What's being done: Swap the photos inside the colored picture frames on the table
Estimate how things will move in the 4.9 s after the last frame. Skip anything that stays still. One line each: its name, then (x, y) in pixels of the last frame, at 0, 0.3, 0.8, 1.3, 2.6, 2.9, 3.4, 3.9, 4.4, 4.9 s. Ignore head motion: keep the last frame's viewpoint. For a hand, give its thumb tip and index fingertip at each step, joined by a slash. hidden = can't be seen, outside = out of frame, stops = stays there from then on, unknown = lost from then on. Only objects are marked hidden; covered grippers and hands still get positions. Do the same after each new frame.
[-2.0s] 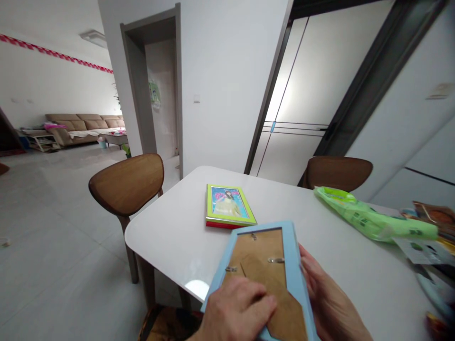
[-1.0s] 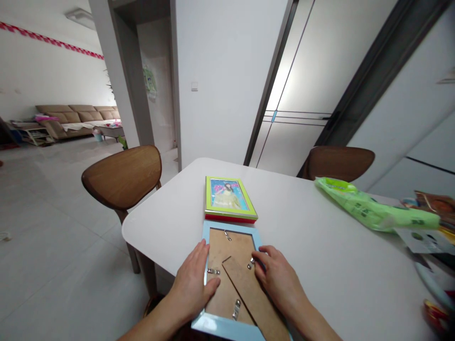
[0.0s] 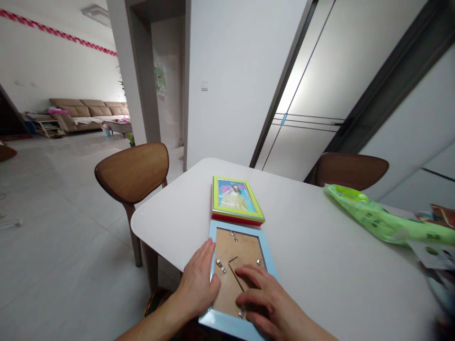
light blue picture frame: (240, 275) (242, 274) (242, 272) (246, 270) (270, 278) (269, 275) (258, 273) stops
brown backing board with stand: (240, 274) (245, 274) (244, 271) (253, 270) (202, 262) (194, 261) stops
pink portrait photo with black printed back: hidden hidden hidden hidden (263, 277) (261, 268) (211, 259) (213, 259) (219, 227) (267, 281)
left hand: (211, 277)/(213, 244) (211, 277)/(214, 245) (211, 275)/(213, 245) (223, 273)/(218, 245) (190, 249)/(186, 227) (280, 318)/(282, 270) (190, 276)/(191, 259) (212, 299)/(219, 264) (213, 252)/(216, 229) (237, 318)/(245, 279)
right hand: (251, 310)/(238, 306) (238, 275)/(232, 264) (235, 238)/(230, 234) (259, 288)/(249, 266) (294, 260)/(288, 242) (283, 255)/(289, 234) (284, 261)/(285, 247) (253, 256)/(252, 239) (244, 246)/(242, 233) (283, 258)/(285, 246)

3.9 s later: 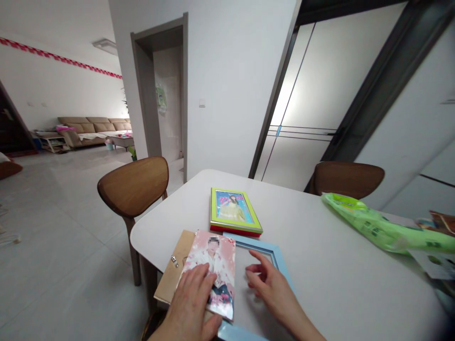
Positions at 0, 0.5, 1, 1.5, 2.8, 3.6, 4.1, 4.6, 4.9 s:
brown backing board with stand: (182, 269) (182, 269) (182, 269) (182, 269) (182, 269) (200, 271) (265, 289) (257, 282) (253, 282)
pink portrait photo with black printed back: (211, 273) (214, 239) (266, 295) (262, 289) (258, 290) (260, 284) hidden hidden hidden
left hand: (210, 316)/(217, 278) (209, 264)/(212, 241) (235, 336)/(242, 293) outside/(247, 310) outside/(250, 328) (192, 285)/(208, 271) (282, 329)/(285, 308) (271, 327)/(273, 312) (257, 329)/(259, 304)
right hand: (250, 268)/(249, 251) (239, 258)/(239, 245) (280, 270)/(283, 258) unknown

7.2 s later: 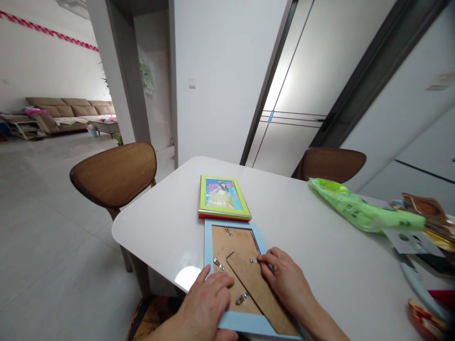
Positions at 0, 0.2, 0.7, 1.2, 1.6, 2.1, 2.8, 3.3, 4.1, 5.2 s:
light blue picture frame: (240, 271) (238, 270) (241, 273) (239, 272) (242, 272) (243, 281) (243, 281) (243, 281) (243, 281) (228, 270)
brown backing board with stand: (240, 270) (239, 269) (242, 271) (241, 270) (241, 270) (297, 249) (304, 260) (306, 263) (293, 262) (230, 267)
beige printed paper insert: hidden hidden hidden hidden hidden (242, 275) (238, 276) (239, 290) (241, 286) hidden
left hand: outside/(233, 314) outside/(234, 312) outside/(228, 314) outside/(224, 315) outside/(220, 284) (258, 327)/(255, 273) (252, 255)/(248, 235) (250, 247)/(246, 232) (265, 290)/(251, 251) (210, 335)/(216, 308)
right hand: (262, 261)/(257, 263) (261, 261)/(257, 264) (267, 267)/(263, 269) (245, 306)/(237, 288) (257, 292)/(248, 261) (313, 267)/(306, 248) (324, 274)/(314, 260) (326, 276)/(317, 263) (312, 280)/(303, 263) (243, 289)/(236, 271)

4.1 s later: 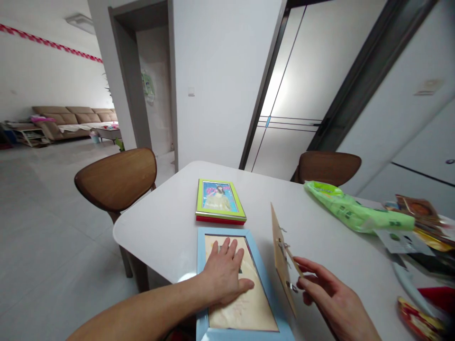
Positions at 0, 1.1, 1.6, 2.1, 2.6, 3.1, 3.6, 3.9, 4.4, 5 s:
light blue picture frame: (235, 279) (222, 266) stops
brown backing board with stand: (283, 260) (225, 265) stops
left hand: (257, 287)/(245, 251) (205, 329)/(211, 303) (214, 328)/(217, 306) (212, 330)/(216, 307) (238, 333)/(234, 280) (234, 335)/(241, 296) (213, 326)/(216, 309) (213, 329)/(214, 308) (214, 330)/(209, 303) (215, 334)/(207, 305)
right hand: (299, 275)/(293, 260) (237, 287)/(231, 269) (240, 295)/(234, 270) (246, 257)/(243, 259) (253, 262)/(246, 257) (247, 273)/(242, 261) (230, 296)/(222, 302) (238, 300)/(223, 306) (216, 262)/(211, 261) (205, 259)/(205, 264)

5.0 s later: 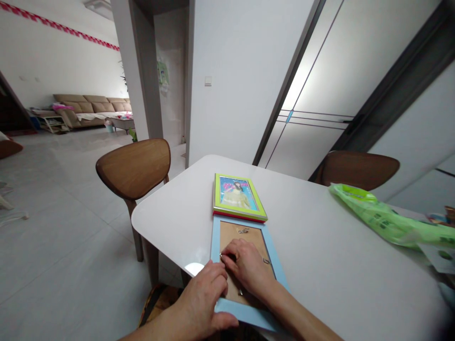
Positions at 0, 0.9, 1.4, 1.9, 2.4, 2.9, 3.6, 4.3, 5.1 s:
light blue picture frame: (246, 265) (246, 266) (245, 266) (247, 270) (248, 273) (250, 274) (246, 272) (247, 273) (310, 281)
brown backing board with stand: (246, 263) (246, 264) (245, 264) (247, 269) (247, 271) (249, 270) (245, 270) (246, 271) (301, 279)
left hand: (237, 331)/(228, 302) (236, 331)/(223, 302) (233, 330)/(222, 301) (234, 339)/(225, 309) outside/(230, 311) outside/(228, 310) (240, 252)/(240, 238) (232, 247)/(232, 243) (322, 275)/(307, 253)
right hand: (224, 254)/(223, 260) (235, 278)/(229, 279) (255, 302)/(239, 308) (245, 230)/(243, 234) (239, 227)/(241, 229) (237, 225)/(240, 230) (237, 228)/(238, 232) (244, 225)/(245, 226) (317, 234)/(306, 216)

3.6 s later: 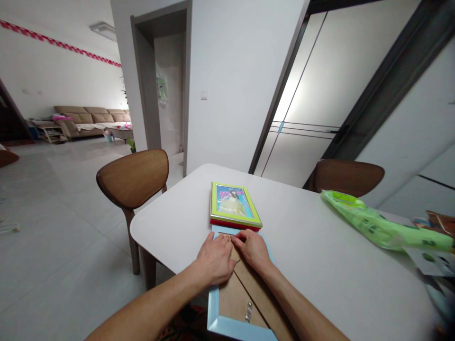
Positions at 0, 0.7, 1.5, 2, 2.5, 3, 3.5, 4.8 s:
light blue picture frame: (242, 278) (243, 279) (296, 282) (306, 283) (332, 263) (327, 262) stops
brown backing board with stand: (242, 278) (244, 278) (291, 282) hidden hidden hidden hidden hidden
pink portrait photo with black printed back: hidden hidden hidden (306, 282) (332, 262) (327, 260) (327, 264) (327, 264)
lime green picture frame: (233, 204) (233, 204) (233, 204) (233, 204) (233, 204) (233, 204) (237, 207) (232, 273)
left hand: (237, 260)/(237, 245) (229, 254)/(229, 250) (307, 276)/(297, 257) (285, 258)/(281, 251) (306, 247)/(299, 241) (269, 245)/(266, 224) (247, 226)/(246, 221) (209, 263)/(204, 236)
right hand: (234, 236)/(235, 240) (240, 233)/(242, 234) (303, 239)/(296, 223) (334, 287)/(331, 270) (362, 272)/(361, 266) (333, 251)/(335, 242) (257, 218)/(251, 218) (238, 288)/(230, 266)

